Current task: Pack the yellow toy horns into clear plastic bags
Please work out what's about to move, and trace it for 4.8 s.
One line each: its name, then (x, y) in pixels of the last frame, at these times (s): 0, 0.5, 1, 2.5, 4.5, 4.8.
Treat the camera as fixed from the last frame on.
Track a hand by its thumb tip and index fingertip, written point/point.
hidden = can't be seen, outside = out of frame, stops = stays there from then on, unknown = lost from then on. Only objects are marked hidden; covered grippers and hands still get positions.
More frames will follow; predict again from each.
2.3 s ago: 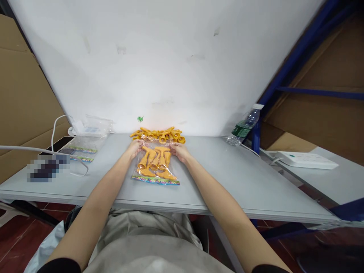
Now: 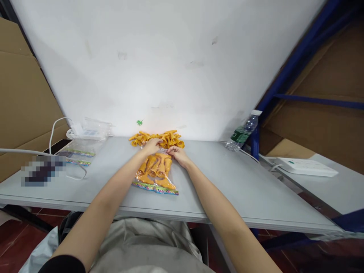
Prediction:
clear bag filled with yellow horns: (155, 171) (154, 170) (154, 168) (149, 168) (208, 147) (207, 147)
left hand: (157, 145)/(164, 142) (143, 145)/(142, 140) (144, 147)/(142, 146) (136, 147)/(141, 150) (130, 146)/(132, 141) (130, 146)/(132, 141)
right hand: (167, 152)/(168, 152) (166, 149)/(166, 145) (166, 150)/(166, 148) (157, 152)/(159, 150) (207, 145)/(224, 146) (200, 145)/(208, 143)

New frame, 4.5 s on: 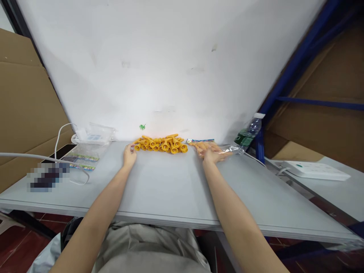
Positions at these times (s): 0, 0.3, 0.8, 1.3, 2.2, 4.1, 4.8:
clear plastic bag with colorful header: (89, 152) (89, 152) (89, 152) (89, 152) (87, 152) (128, 153) (126, 151)
yellow toy horn: hidden hidden hidden hidden hidden (163, 144) (155, 148)
left hand: (133, 150)/(135, 145) (133, 150)/(135, 145) (133, 150)/(135, 146) (133, 150)/(136, 146) (104, 149)/(104, 147) (147, 152)/(140, 147) (142, 160)/(141, 160)
right hand: (211, 149)/(227, 150) (203, 149)/(211, 147) (203, 150)/(214, 148) (196, 143)/(197, 137) (172, 154)/(168, 153) (164, 145)/(166, 145) (163, 152)/(162, 147)

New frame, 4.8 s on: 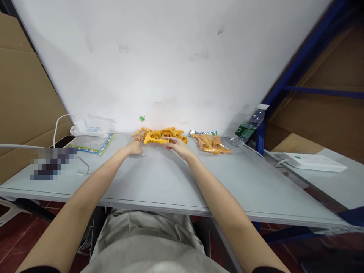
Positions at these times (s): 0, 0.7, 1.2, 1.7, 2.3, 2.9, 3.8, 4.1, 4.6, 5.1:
clear plastic bag with colorful header: (126, 143) (133, 145) (135, 146) (149, 144) (151, 146) (140, 147) (142, 149) (143, 149) (142, 148) (138, 149)
yellow toy horn: (155, 140) (153, 149) (147, 151) (145, 149) (141, 152) (136, 153) (138, 154) (138, 153) (137, 154) (134, 154)
yellow toy horn: hidden hidden hidden hidden hidden hidden hidden (176, 133) (174, 131) (179, 125)
left hand: (142, 152)/(141, 152) (149, 151)/(146, 154) (116, 144)/(112, 140) (133, 143)/(132, 136) unknown
right hand: (163, 143)/(162, 139) (152, 154)/(152, 146) (152, 154)/(152, 148) (153, 154)/(152, 147) (148, 158)/(147, 151) (143, 155)/(140, 152) (172, 143)/(173, 136) (175, 137)/(178, 133) (181, 137)/(178, 133) (183, 130)/(185, 127)

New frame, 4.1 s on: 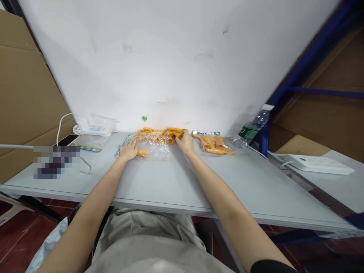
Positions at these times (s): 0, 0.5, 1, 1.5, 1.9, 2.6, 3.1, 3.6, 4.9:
clear plastic bag with colorful header: (146, 149) (145, 148) (141, 149) (135, 150) (135, 150) (141, 150) (142, 152) (148, 154) (140, 151)
yellow toy horn: (140, 153) (140, 154) (136, 154) (133, 154) (134, 155) (138, 157) (137, 157) (145, 160) (137, 159)
yellow toy horn: (179, 133) (176, 131) (182, 126) (159, 146) (159, 146) (161, 149) (161, 150) (152, 151) (139, 150)
left hand: (136, 145)/(136, 140) (136, 146)/(136, 140) (131, 147)/(133, 143) (128, 147)/(129, 144) (129, 146)/(129, 143) (136, 148)/(135, 144) (136, 148)/(134, 143) (144, 150)/(143, 144) (135, 151)/(134, 144)
right hand: (178, 137)/(181, 133) (184, 138)/(180, 134) (186, 131)/(188, 128) (167, 147)/(166, 144) (166, 147)/(166, 144) (167, 153)/(167, 152) (168, 153)/(168, 153) (154, 157)/(153, 152) (152, 140)/(148, 139)

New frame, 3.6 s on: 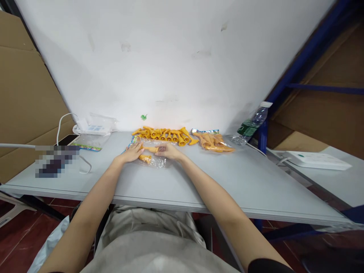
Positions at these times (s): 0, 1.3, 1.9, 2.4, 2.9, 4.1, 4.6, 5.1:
clear plastic bag with colorful header: (148, 152) (140, 150) (132, 148) (137, 149) (137, 150) (137, 150) (137, 150) (140, 151)
yellow toy horn: (144, 159) (137, 157) (131, 154) (133, 155) (134, 155) (134, 155) (134, 155) (136, 158)
yellow toy horn: (151, 149) (139, 148) (134, 146) (136, 146) (137, 147) (137, 146) (137, 147) (140, 149)
yellow toy horn: hidden hidden hidden hidden (184, 134) (183, 133) (162, 149) (161, 148)
left hand: (144, 148)/(143, 142) (135, 149)/(133, 143) (130, 145)/(130, 141) (132, 145)/(131, 141) (132, 145)/(132, 141) (134, 146)/(132, 142) (134, 146)/(133, 141) (136, 148)/(137, 143)
right hand: (154, 155)/(153, 150) (151, 138)/(147, 137) (141, 136)/(147, 127) (160, 126)/(159, 120) (180, 139)/(180, 139) (180, 134)/(185, 127) (166, 150)/(159, 145) (168, 152)/(167, 152)

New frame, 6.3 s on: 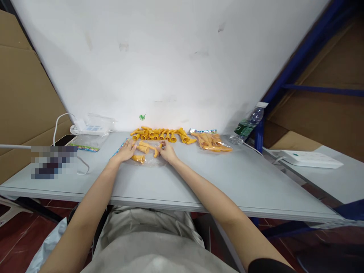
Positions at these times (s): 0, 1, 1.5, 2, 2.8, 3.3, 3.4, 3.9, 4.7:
yellow toy horn: (150, 146) (145, 145) stops
yellow toy horn: (187, 139) (187, 139) (187, 139) (187, 139) (184, 137) (184, 139) (183, 139) (183, 136) (194, 147)
right hand: (158, 147)/(159, 143) (153, 142)/(155, 142) (152, 145)/(155, 143) (150, 151)/(150, 150) (186, 136)/(186, 129) (180, 141)/(182, 140) (181, 140)/(182, 140) (179, 136)/(181, 135) (167, 136)/(168, 135)

